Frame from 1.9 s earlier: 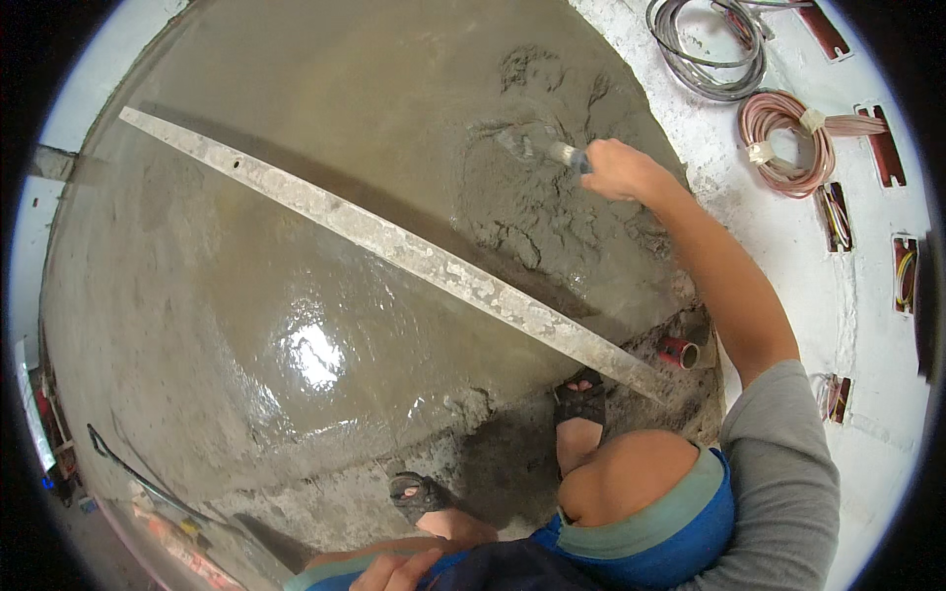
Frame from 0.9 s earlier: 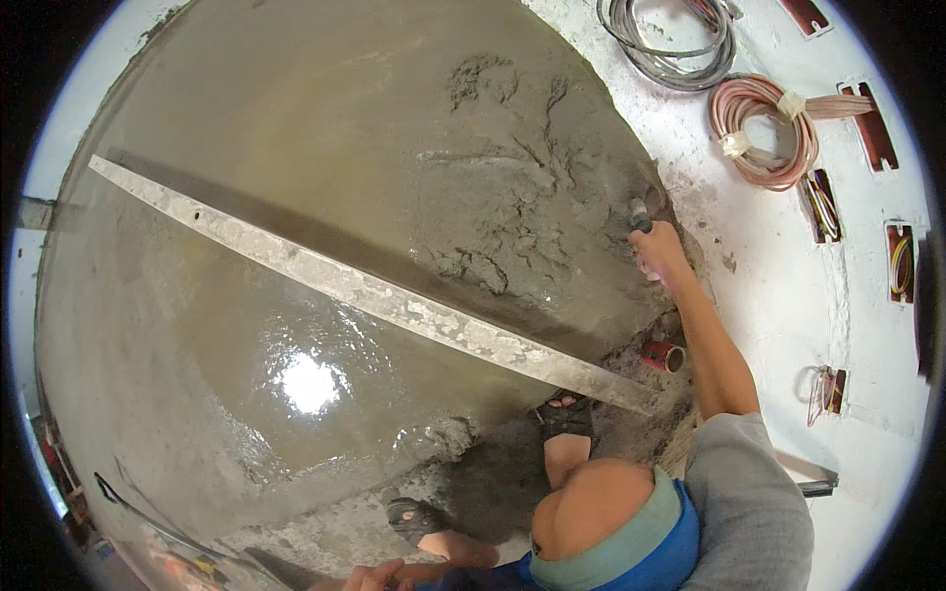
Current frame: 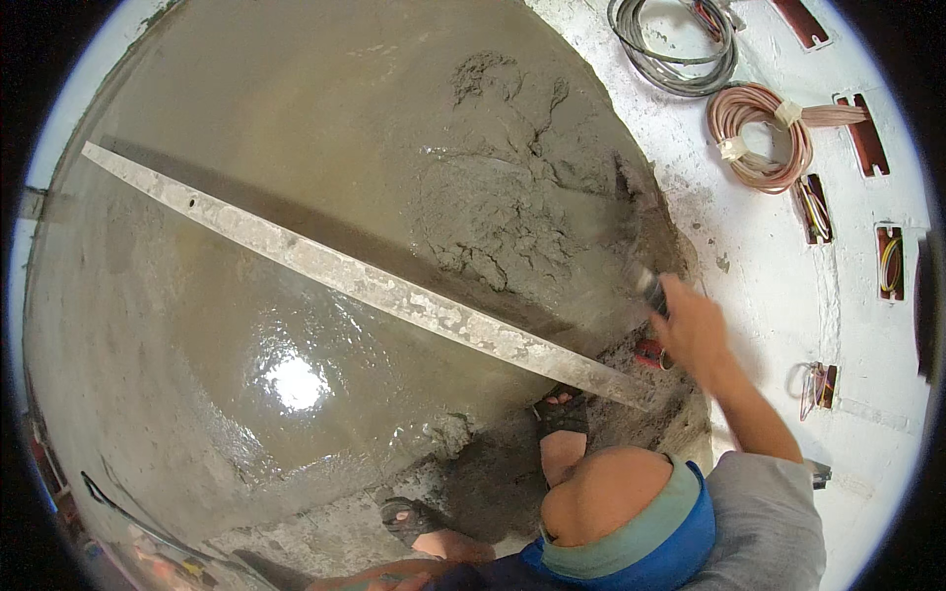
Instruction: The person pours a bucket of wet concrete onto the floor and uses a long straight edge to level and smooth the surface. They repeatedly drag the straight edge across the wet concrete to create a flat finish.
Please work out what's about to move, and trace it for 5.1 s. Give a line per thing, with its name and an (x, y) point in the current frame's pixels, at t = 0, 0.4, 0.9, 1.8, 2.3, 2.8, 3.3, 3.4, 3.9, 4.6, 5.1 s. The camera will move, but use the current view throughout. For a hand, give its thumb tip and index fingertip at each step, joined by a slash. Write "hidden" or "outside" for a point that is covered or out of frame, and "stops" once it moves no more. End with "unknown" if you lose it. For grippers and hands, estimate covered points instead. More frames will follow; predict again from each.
steel trowel with blue-grey handle: (639, 275) (563, 185) (658, 225) (631, 228) (651, 319) (622, 243) (690, 308) (670, 287) (488, 247) (602, 149) (463, 215)
left hand: outside/(426, 577) outside/(425, 578) outside/(437, 577) outside/(444, 577) outside/(428, 581) outside/(452, 572) (448, 576)/(437, 551) (447, 573)/(436, 550) outside/(429, 577) unknown
right hand: (653, 313)/(667, 293) (587, 216)/(605, 206) (655, 236)/(671, 256) (638, 254)/(660, 262) (652, 346)/(671, 337) (643, 285)/(663, 275) (693, 301)/(688, 328) (676, 283)/(667, 311) (489, 268)/(516, 291) (607, 146)/(608, 171) (493, 241)/(527, 247)

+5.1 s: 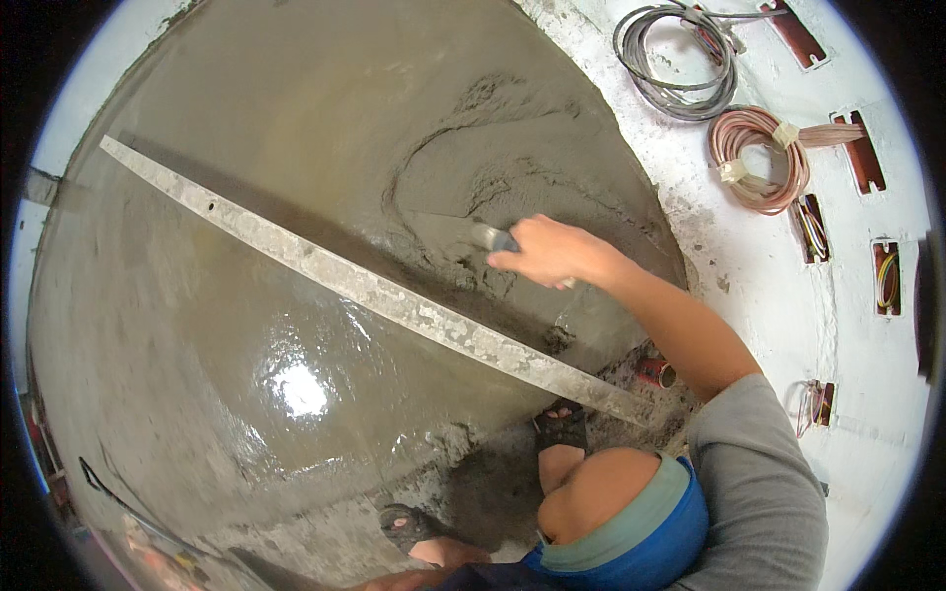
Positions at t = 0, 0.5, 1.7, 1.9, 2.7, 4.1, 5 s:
steel trowel with blue-grey handle: (473, 233) (597, 211) (619, 142) (575, 144) (532, 126) (575, 258) (662, 330)
long metal straight edge: (367, 290) (367, 290) (367, 290) (367, 290) (367, 290) (367, 290) (357, 361)
right hand: (501, 260)/(534, 266) (589, 217)/(596, 247) (609, 140)/(622, 166) (572, 146)/(576, 174) (544, 148)/(569, 153) (599, 306)/(608, 308) (666, 340)/(655, 359)

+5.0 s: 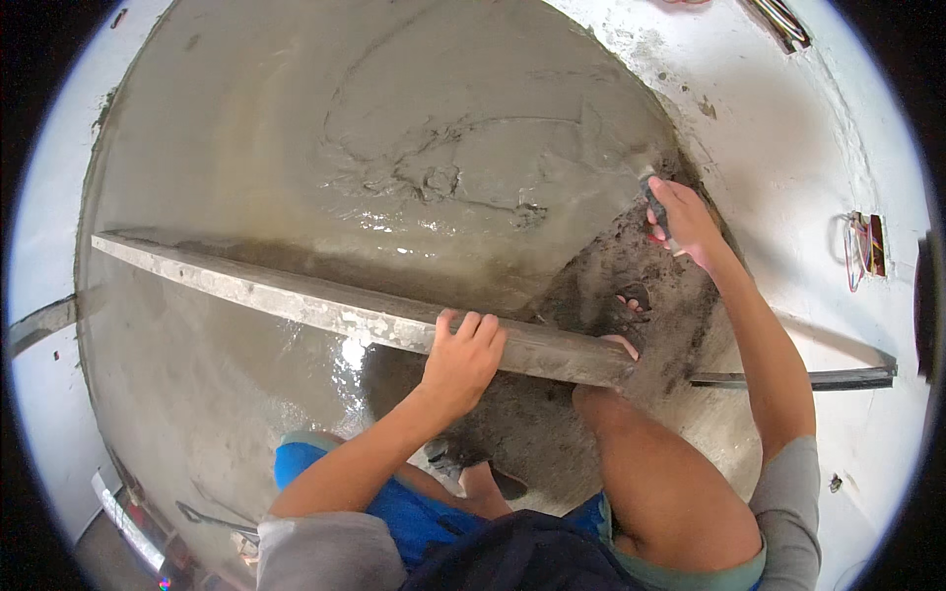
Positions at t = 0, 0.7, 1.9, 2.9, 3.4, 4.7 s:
steel trowel with blue-grey handle: (641, 174) (518, 231) (519, 186) (614, 199) (477, 230) (622, 145)
right hand: (649, 184)/(648, 211) (547, 265)/(567, 245) (521, 189)/(525, 219) (621, 201)/(610, 225) (500, 269)/(517, 239) (633, 149)/(623, 176)

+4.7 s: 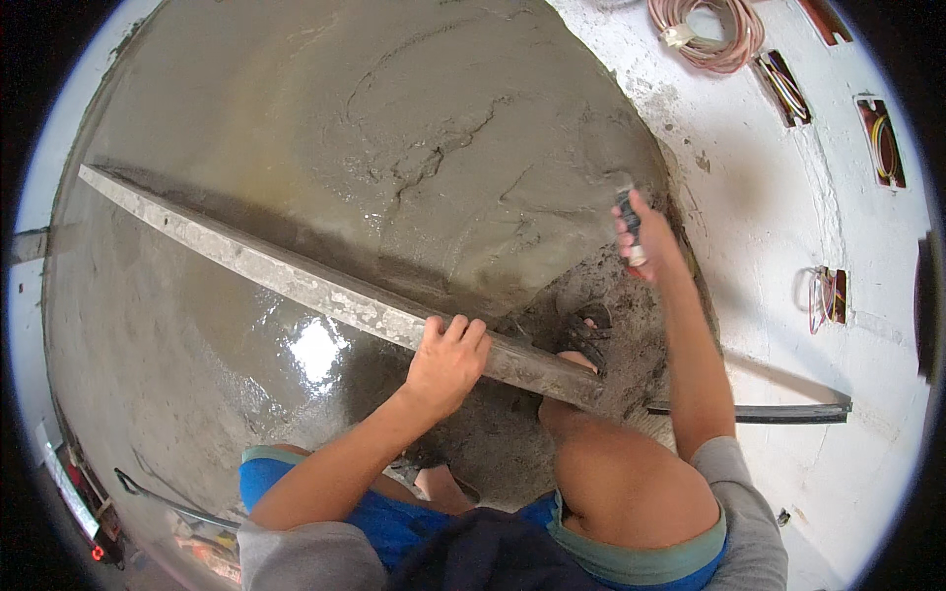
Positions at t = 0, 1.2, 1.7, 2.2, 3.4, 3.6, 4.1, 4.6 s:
steel trowel with blue-grey handle: (621, 186) (556, 131) (373, 239) (538, 127) (392, 41) (346, 107) (357, 192) (537, 53)
long metal straight edge: (327, 291) (317, 281) (309, 281) (305, 275) (277, 269) (278, 266) (303, 260) (283, 251)
left hand: (463, 366)/(476, 342) (480, 351)/(489, 327) (477, 357)/(489, 331) (485, 356)/(493, 331) (496, 347)/(498, 322) (494, 346)/(496, 321) (504, 337)/(502, 320) (507, 320)/(503, 304)
right hand: (630, 191)/(616, 214) (568, 129)/(556, 153) (391, 251)/(422, 252) (551, 152)/(569, 143) (405, 37)/(423, 52) (363, 108)/(386, 117) (393, 190)/(396, 167) (549, 64)/(562, 54)

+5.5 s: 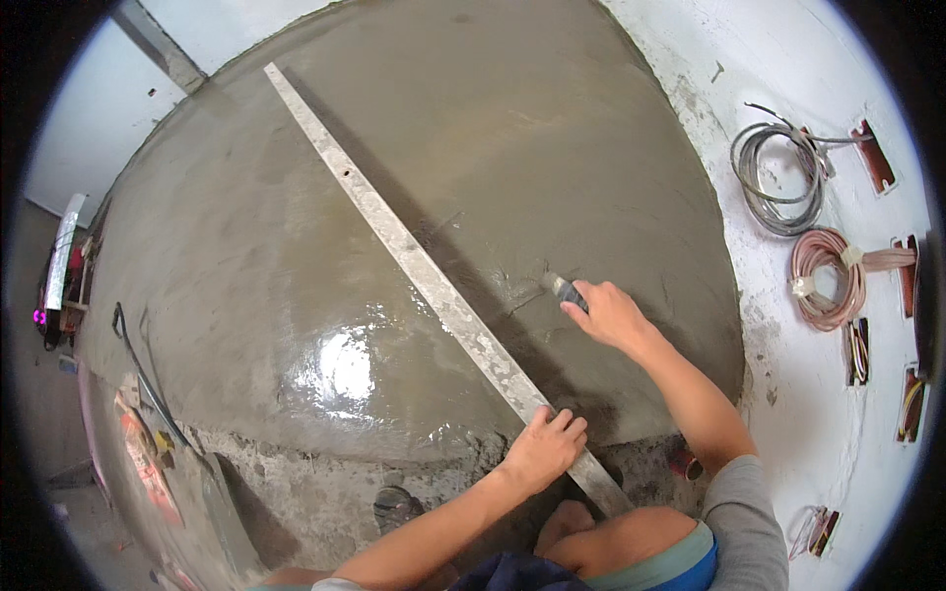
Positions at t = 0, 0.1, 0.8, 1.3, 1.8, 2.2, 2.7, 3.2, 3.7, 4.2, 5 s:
steel trowel with blue-grey handle: (547, 281) (558, 295) (666, 348) (703, 438) (583, 385) (712, 345) (668, 321) (655, 229) (698, 207) (558, 155) (633, 144)
long metal straight edge: (436, 290) (435, 290) (444, 303) (463, 329) (473, 340) (466, 338) (465, 327) (459, 325) (451, 313) (430, 302) (416, 290)
right hand: (570, 305)/(584, 294) (593, 320)/(604, 305) (661, 370)/(661, 379) (690, 451)/(687, 458) (601, 419)/(613, 410) (711, 376)/(723, 375) (666, 339)/(660, 350) (667, 262)/(682, 257) (698, 205)/(695, 227) (574, 167)/(577, 172) (639, 141)/(643, 156)

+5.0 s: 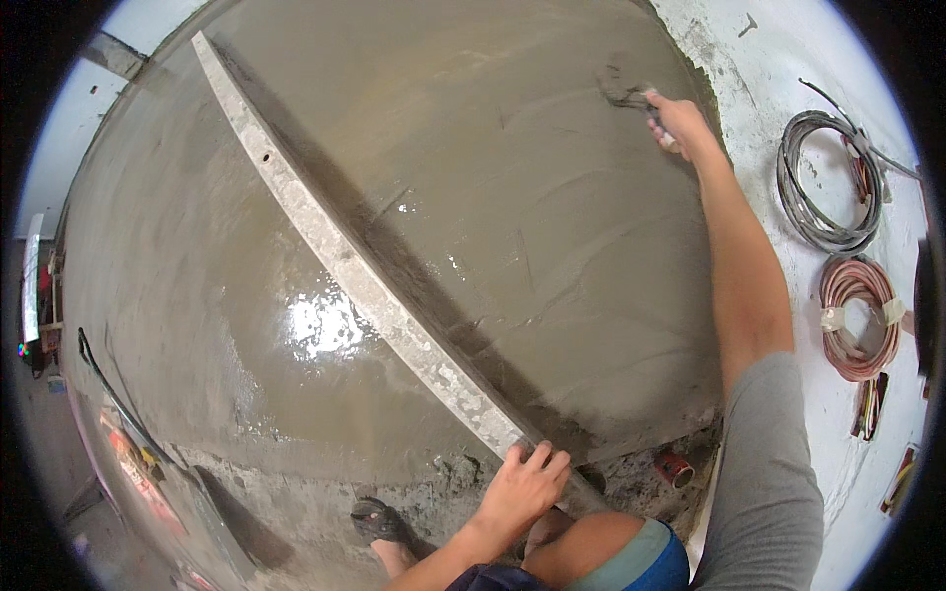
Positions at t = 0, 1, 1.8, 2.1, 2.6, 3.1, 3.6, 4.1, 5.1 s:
steel trowel with blue-grey handle: (639, 98) (544, 351) (540, 326) (610, 246) (619, 386) (568, 382) (659, 249) (743, 266) (599, 331)
long metal straight edge: (365, 290) (401, 323) (406, 343) (409, 328) (423, 349) (410, 346) (401, 334) (388, 315) (394, 310)
left hand: (546, 487)/(557, 470) (541, 496)/(558, 477) (541, 494)/(554, 478) (550, 493)/(555, 481) (533, 483)/(551, 469) (527, 480)/(546, 466) (523, 476)/(541, 465) (526, 475)/(545, 461) (532, 471)/(559, 451)
right hand: (647, 95)/(650, 113) (590, 367)/(588, 337) (587, 347)/(587, 315) (644, 293)/(655, 264) (640, 418)/(651, 387) (601, 416)/(615, 384) (667, 289)/(683, 273) (739, 273)/(738, 287) (626, 378)/(638, 343)

